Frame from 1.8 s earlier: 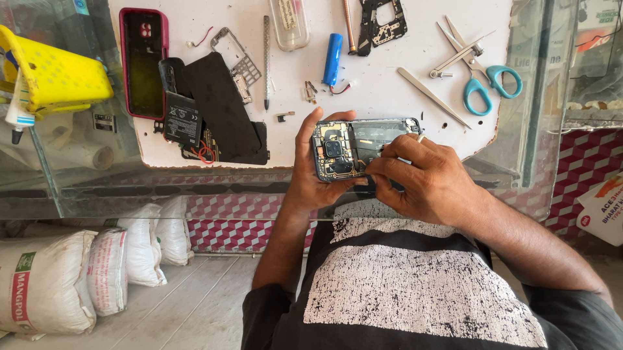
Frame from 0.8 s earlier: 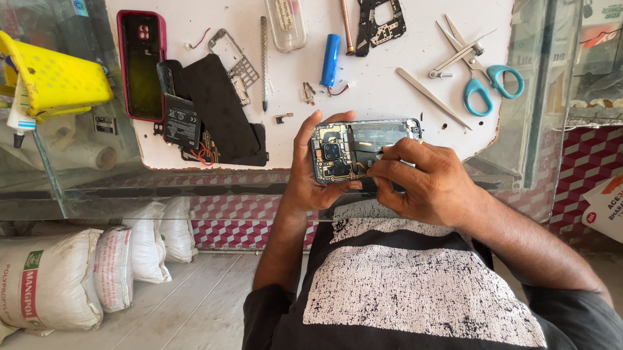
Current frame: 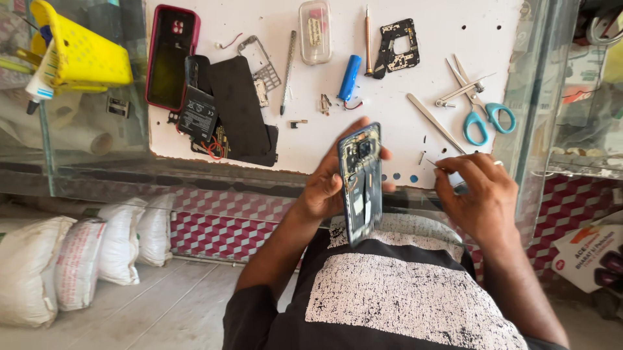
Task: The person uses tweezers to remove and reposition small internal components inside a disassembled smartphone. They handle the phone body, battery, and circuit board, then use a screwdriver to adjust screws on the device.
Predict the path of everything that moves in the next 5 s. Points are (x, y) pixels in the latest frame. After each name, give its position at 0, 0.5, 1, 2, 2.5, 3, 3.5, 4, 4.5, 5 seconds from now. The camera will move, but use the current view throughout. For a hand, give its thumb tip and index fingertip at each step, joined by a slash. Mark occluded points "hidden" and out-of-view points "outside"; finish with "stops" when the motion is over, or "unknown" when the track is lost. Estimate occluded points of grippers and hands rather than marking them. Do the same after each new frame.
opened blue smartphone body: (361, 183) (384, 199) (382, 214) (384, 215) (385, 218) (386, 220) (382, 219) (381, 214) (385, 209) (385, 209)
small metal blade: (433, 163) hidden hidden hidden (404, 176) (405, 176) (407, 172) (425, 164) hidden hidden
left hand: (337, 176)/(367, 119) (365, 180)/(409, 158) (382, 211)/(425, 178) (388, 205)/(426, 182) (393, 197)/(428, 187) (396, 196)/(428, 191) (391, 197)/(428, 187) (388, 216)/(424, 173) (395, 225)/(422, 158) (395, 225)/(420, 152)
right hand: (442, 169)/(442, 164) (446, 172)/(443, 171) (425, 186)/(414, 181) (422, 178)/(418, 180) (412, 192)/(405, 183) (411, 193)/(406, 179) (414, 188)/(408, 179) (421, 182)/(427, 173) (397, 204)/(424, 162) (404, 194)/(423, 164)

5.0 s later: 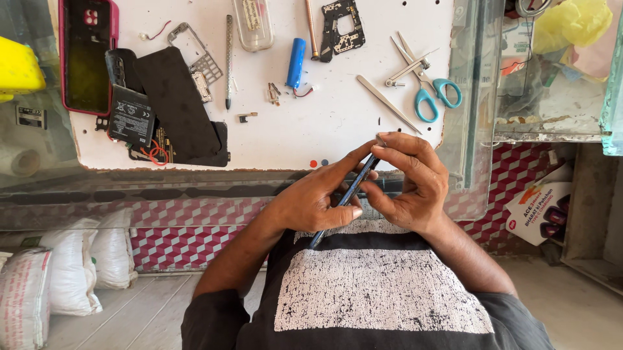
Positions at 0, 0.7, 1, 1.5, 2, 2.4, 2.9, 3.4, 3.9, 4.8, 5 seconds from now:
opened blue smartphone body: (346, 199) (334, 157) (335, 157) (338, 158) (338, 158) (340, 158) (342, 162) (342, 163) (342, 163) (337, 181) (337, 185)
left hand: (356, 214)/(373, 138) (355, 224)/(300, 108) (326, 174)/(335, 124) (316, 155)/(343, 130) (350, 201)/(322, 117) (356, 226)/(303, 109) (357, 225)/(305, 112) (358, 225)/(307, 110) (359, 222)/(308, 110) (359, 206)/(341, 110) (359, 215)/(342, 113)
right hand: (362, 182)/(377, 150) (358, 179)/(362, 168) (351, 188)/(353, 176) (349, 195)/(351, 177) (349, 192)/(352, 176) (351, 189)/(353, 173) (352, 182)/(356, 171) (353, 184)/(355, 174) (353, 191)/(356, 171) (374, 158)/(369, 152) (355, 165)/(365, 150)

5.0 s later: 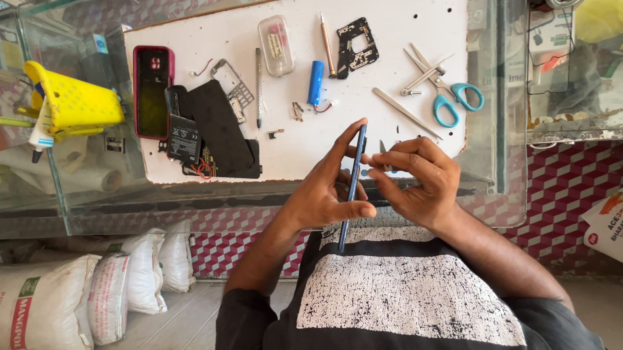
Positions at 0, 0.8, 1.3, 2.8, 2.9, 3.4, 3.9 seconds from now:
opened blue smartphone body: (352, 188) (361, 187) (362, 186) (367, 178) (368, 176) (366, 165) (342, 154)
small metal blade: (384, 151) (379, 158) (379, 159) (386, 156) (387, 157) (389, 156) (403, 149)
left hand: (371, 215)/(358, 121) (381, 221)/(354, 116) (381, 218)/(356, 117) (371, 232)/(354, 121) (374, 236)/(353, 120) (381, 227)/(333, 117) (369, 191)/(311, 103)
right hand: (372, 169)/(379, 154) (367, 174)/(378, 166) (367, 175)/(379, 167) (371, 183)/(383, 161) (372, 182)/(383, 161) (376, 175)/(384, 159) (409, 167)/(402, 156)

